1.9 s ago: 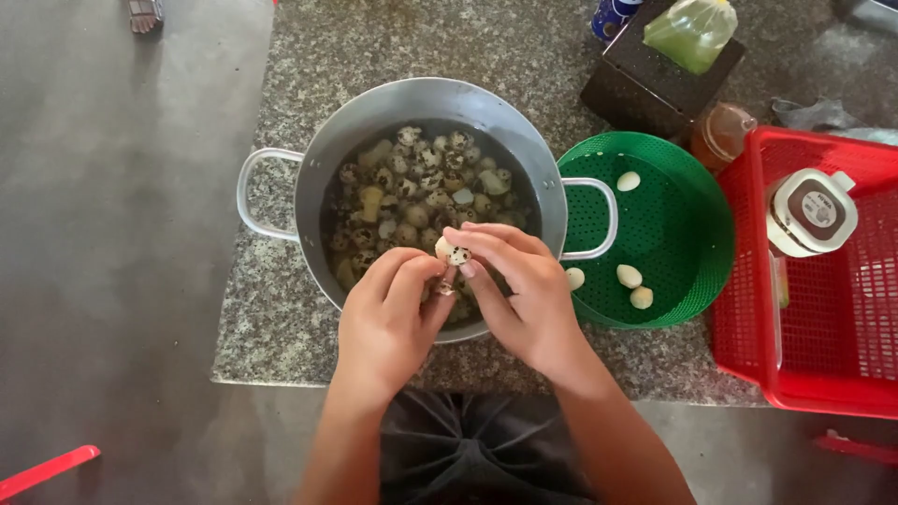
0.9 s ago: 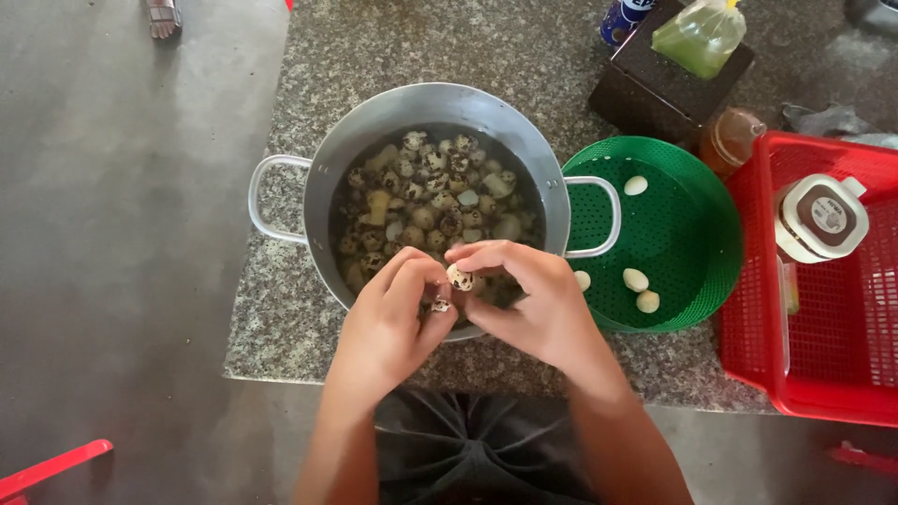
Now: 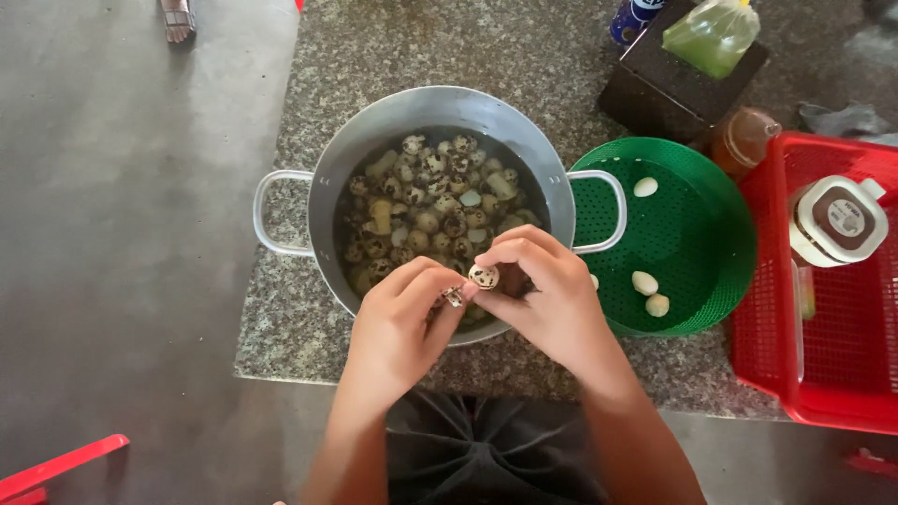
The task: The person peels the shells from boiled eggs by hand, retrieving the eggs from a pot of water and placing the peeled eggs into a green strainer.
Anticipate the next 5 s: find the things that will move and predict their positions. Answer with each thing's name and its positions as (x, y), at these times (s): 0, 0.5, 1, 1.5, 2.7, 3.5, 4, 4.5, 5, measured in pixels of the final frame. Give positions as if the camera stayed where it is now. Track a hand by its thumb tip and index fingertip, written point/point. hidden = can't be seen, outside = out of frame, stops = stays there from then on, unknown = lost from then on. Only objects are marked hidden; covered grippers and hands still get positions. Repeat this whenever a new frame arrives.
quail egg: (483, 276) (473, 274) (479, 269) (476, 283) (469, 272) (464, 292) (555, 302) (675, 314) (638, 258)
left hand: (464, 289)/(469, 290) (462, 298)/(451, 298) (468, 279)/(463, 257) (482, 296)/(462, 301) (447, 298)/(441, 290) (436, 275)/(419, 230) (408, 270)/(393, 235) (476, 315)/(463, 284) (457, 328)/(462, 328)
right hand: (473, 281)/(479, 263) (468, 285)/(474, 256) (480, 275)/(466, 253) (476, 284)/(468, 267) (480, 279)/(467, 255) (468, 293)/(468, 288) (445, 297)/(447, 298) (654, 317)/(661, 286) (705, 295)/(702, 264)

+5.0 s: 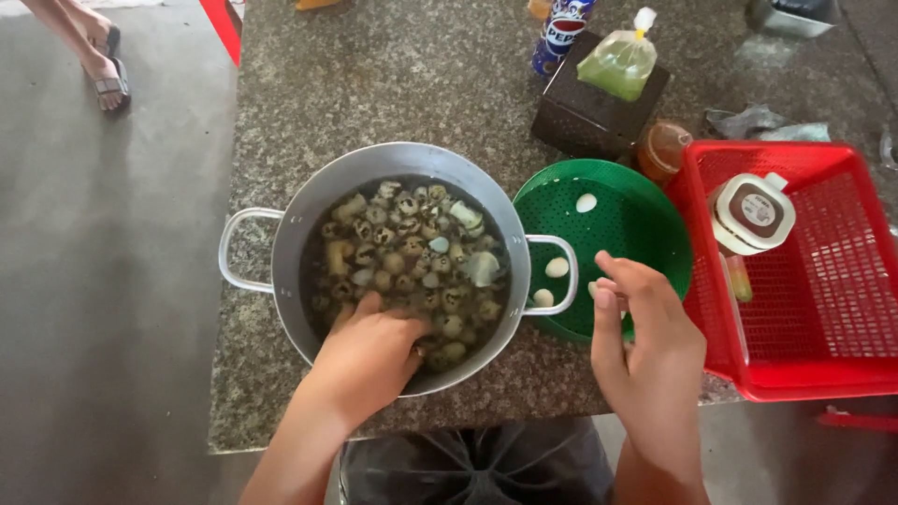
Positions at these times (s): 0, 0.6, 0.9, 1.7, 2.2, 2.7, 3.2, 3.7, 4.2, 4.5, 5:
quail egg: hidden hidden hidden hidden hidden hidden hidden (403, 323) (434, 305) (443, 307) (436, 296)
left hand: (407, 354)/(413, 353) (426, 380)/(415, 359) (427, 372)/(387, 373) (427, 338)/(393, 363) (421, 355)/(401, 358) (393, 338)/(388, 338) (357, 324)/(361, 320) (412, 341)/(400, 323) (428, 318)/(417, 300) (428, 323)/(427, 299) (425, 303)/(421, 301)
right hand: (605, 292)/(600, 264) (480, 262)/(452, 257) (497, 296)/(507, 301) (466, 296)/(472, 295) (469, 295)/(470, 292) (466, 296)/(465, 287) (468, 300)/(462, 289) (455, 291)/(469, 296) (443, 319)/(431, 286) (451, 316)/(435, 269) (448, 309)/(424, 253)

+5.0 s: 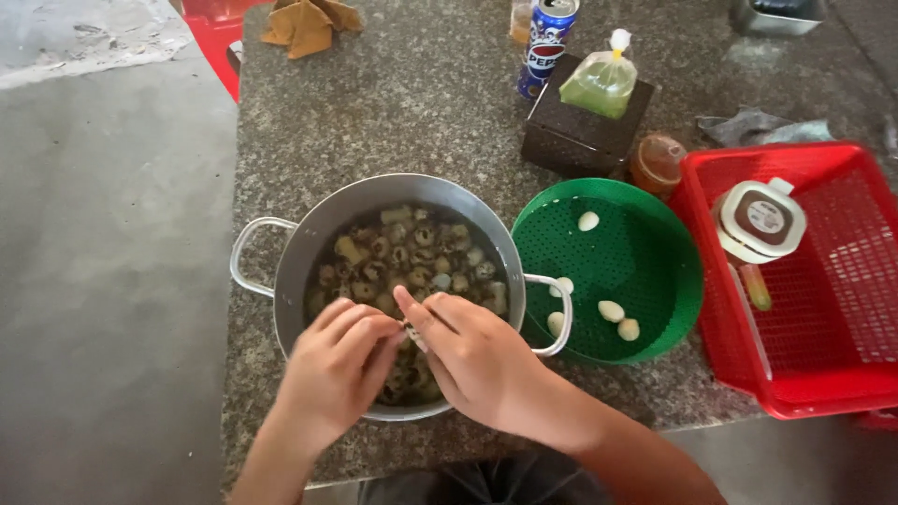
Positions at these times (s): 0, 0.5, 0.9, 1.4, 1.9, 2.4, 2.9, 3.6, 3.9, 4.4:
quail egg: (413, 331) (414, 322) (417, 323) (417, 319) (407, 322) stops
right hand: (426, 343)/(396, 290) (424, 333)/(403, 277) (422, 328)/(402, 281) (423, 320)/(409, 303) (419, 335)/(393, 299) (414, 331)/(396, 289) (411, 330)/(394, 287) (415, 331)/(395, 303) (414, 333)/(397, 304) (413, 331)/(410, 306)

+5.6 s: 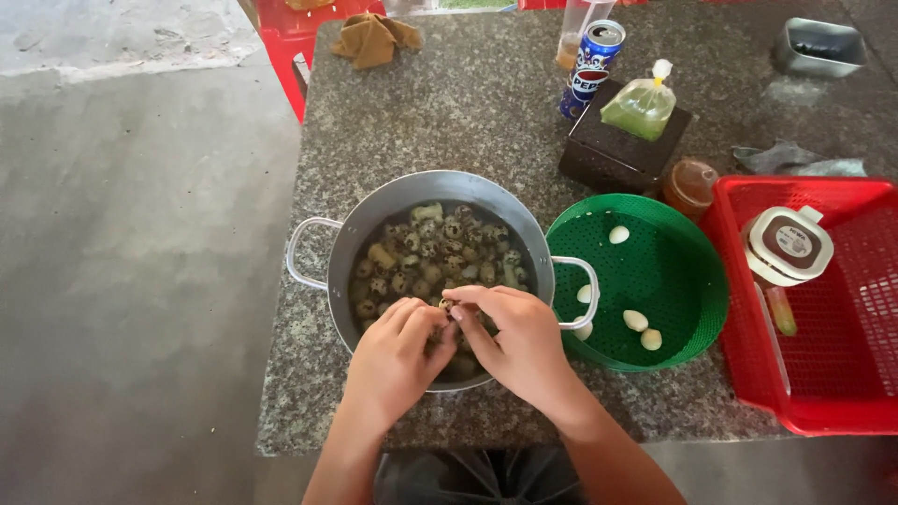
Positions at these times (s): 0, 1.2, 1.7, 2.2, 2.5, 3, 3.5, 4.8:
quail egg: (448, 306) (446, 302) (445, 322) (450, 319) (454, 329) (463, 323) (456, 324) (589, 298)
left hand: (453, 329)/(442, 328) (446, 324)/(434, 333) (434, 340)/(424, 350) (435, 341)/(423, 349) (431, 338)/(415, 346) (397, 321)/(386, 334) (458, 333)/(444, 320) (440, 320)/(436, 295)
right hand: (457, 311)/(446, 295) (456, 313)/(462, 306) (459, 334)/(441, 314) (448, 334)/(459, 317) (443, 340)/(444, 323) (448, 328)/(450, 316) (460, 334)/(454, 312) (571, 293)/(573, 274)

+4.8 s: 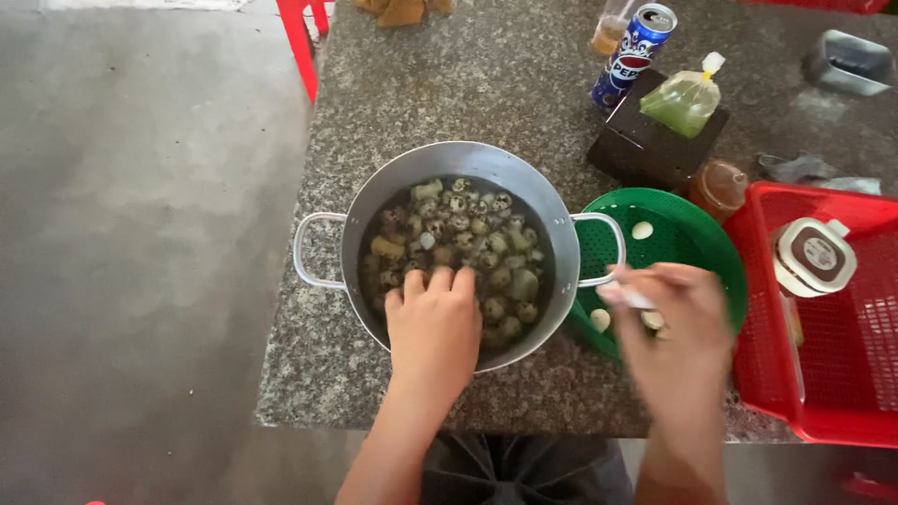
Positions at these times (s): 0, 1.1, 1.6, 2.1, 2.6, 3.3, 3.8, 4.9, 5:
quail egg: hidden (482, 291) (503, 290) (504, 294) (512, 292) (504, 293) stops
left hand: (466, 306)/(463, 280) (484, 307)/(479, 275) (486, 307)/(488, 283) (491, 305)/(483, 312) (506, 320)/(503, 281) (494, 318)/(492, 288) (493, 313)/(486, 305) (499, 319)/(497, 312) (498, 318)/(499, 297)
right hand: (610, 290)/(615, 272) (574, 364)/(564, 356) (512, 303)/(497, 275) (503, 303)/(502, 290) (517, 296)/(511, 290) (509, 294)/(505, 283) (516, 297)/(513, 276) stops

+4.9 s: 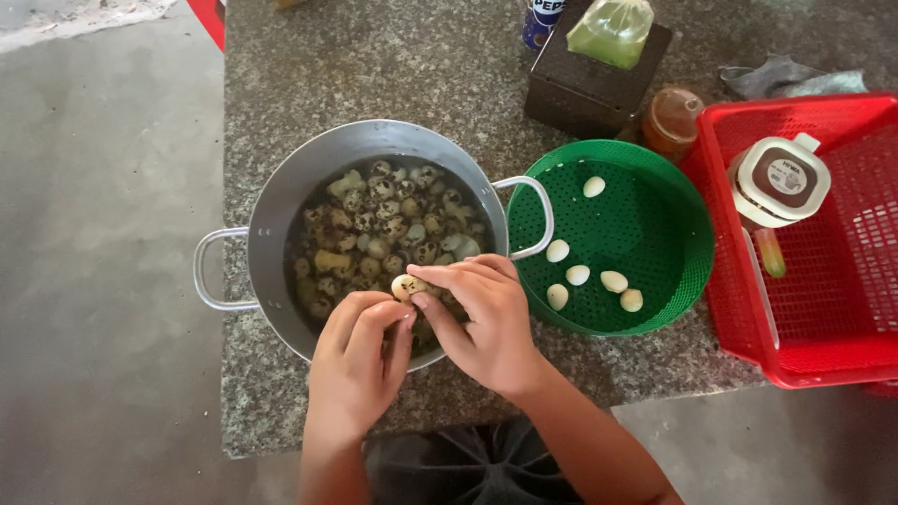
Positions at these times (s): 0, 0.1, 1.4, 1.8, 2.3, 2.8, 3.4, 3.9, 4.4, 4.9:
quail egg: (408, 288) (407, 290) (410, 299) (409, 299) (410, 302) (416, 292) (420, 298) (418, 295) (415, 305) (410, 306)
left hand: (409, 318)/(404, 311) (410, 315)/(402, 295) (401, 315)/(398, 315) (402, 314)/(393, 322) (399, 318)/(397, 322) (406, 310)/(407, 290) (416, 314)/(413, 284) (417, 313)/(410, 283) (412, 324)/(409, 302) (404, 328)/(399, 332)
right hand: (419, 290)/(410, 272) (417, 294)/(409, 268) (422, 299)/(398, 283) (430, 296)/(406, 288) (427, 297)/(406, 288) (432, 303)/(411, 278) (425, 306)/(415, 285) (422, 303)/(412, 279) (429, 303)/(417, 297) (423, 308)/(418, 304)

